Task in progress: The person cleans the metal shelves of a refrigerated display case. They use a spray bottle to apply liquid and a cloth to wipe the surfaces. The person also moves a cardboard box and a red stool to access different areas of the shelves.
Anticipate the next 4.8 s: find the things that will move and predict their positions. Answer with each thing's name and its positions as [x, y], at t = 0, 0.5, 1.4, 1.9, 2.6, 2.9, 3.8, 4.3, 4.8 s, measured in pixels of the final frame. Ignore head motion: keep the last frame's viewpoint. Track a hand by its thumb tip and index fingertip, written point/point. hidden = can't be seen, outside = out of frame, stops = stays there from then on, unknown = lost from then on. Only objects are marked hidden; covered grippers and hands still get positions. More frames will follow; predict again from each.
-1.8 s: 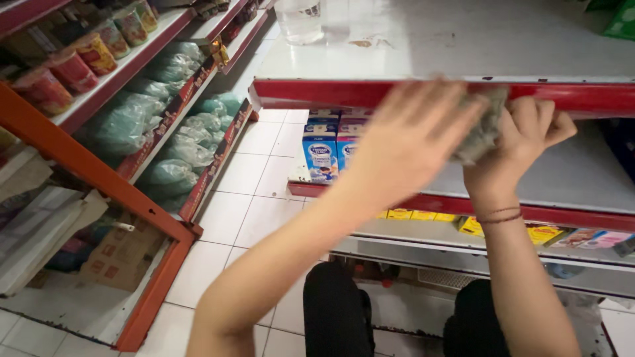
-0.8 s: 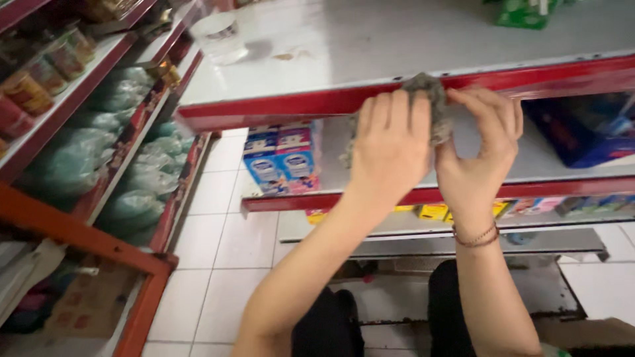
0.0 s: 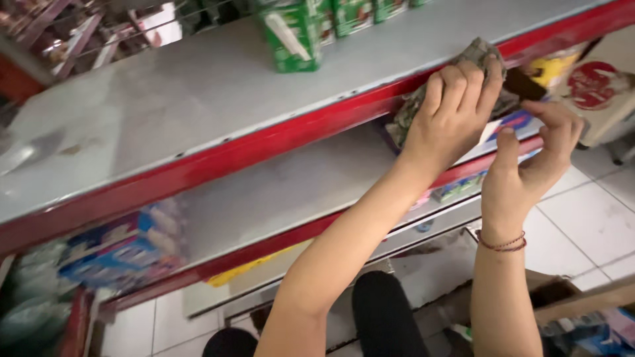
grey-green cleaning cloth: [451, 91] [568, 43] outside [568, 41] [506, 60] [365, 99] outside [101, 330] [243, 269]
left hand: [477, 92]/[481, 55] [589, 49]/[608, 11] outside [597, 62]/[616, 21] [528, 88]/[553, 47] [390, 120]/[406, 85] [16, 276]/[19, 247] [129, 330]/[117, 318] [266, 276]/[264, 259]
right hand: [508, 135]/[524, 113] [601, 110]/[617, 94] outside outside [589, 122]/[597, 113] [432, 133]/[436, 118] [142, 267]/[91, 251] [245, 281]/[227, 268] [291, 271]/[278, 259]

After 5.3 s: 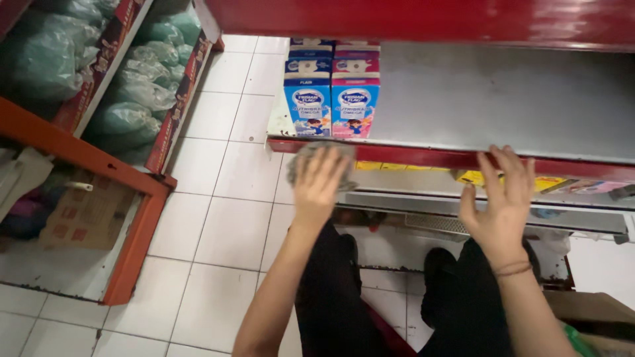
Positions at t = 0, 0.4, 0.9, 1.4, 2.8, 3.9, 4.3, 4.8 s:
grey-green cleaning cloth: [322, 164] [420, 161] [324, 166] [477, 179] outside outside [566, 157] [362, 150]
left hand: [336, 173]/[344, 153] [436, 182]/[460, 157] [334, 182]/[346, 150] [510, 191]/[537, 165] outside outside [570, 182]/[612, 167] [384, 174]/[401, 155]
right hand: [472, 185]/[480, 159] [469, 198]/[475, 169] [467, 195]/[471, 168] [539, 212]/[539, 200] outside outside [583, 204]/[585, 192] [435, 194]/[430, 166]

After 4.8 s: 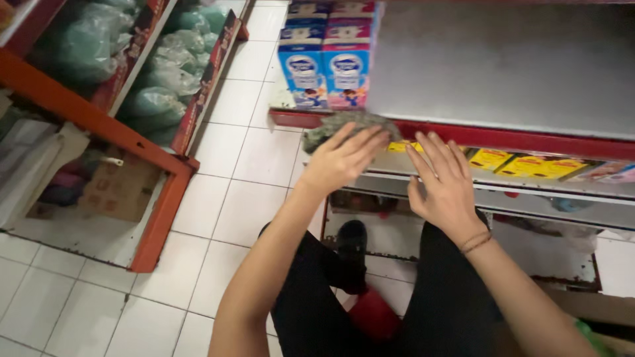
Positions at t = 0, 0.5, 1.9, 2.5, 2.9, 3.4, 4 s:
grey-green cleaning cloth: [347, 130] [278, 131] [394, 190] [366, 184] [358, 177] [474, 189] [609, 225]
left hand: [369, 154]/[385, 136] [304, 148]/[313, 131] [407, 199]/[417, 179] [371, 190]/[389, 175] [366, 183]/[377, 167] [492, 205]/[516, 190] outside
right hand: [415, 176]/[409, 146] [399, 166]/[399, 134] [437, 230]/[438, 212] [447, 229]/[449, 211] [474, 232]/[481, 210] [589, 248]/[606, 227] outside

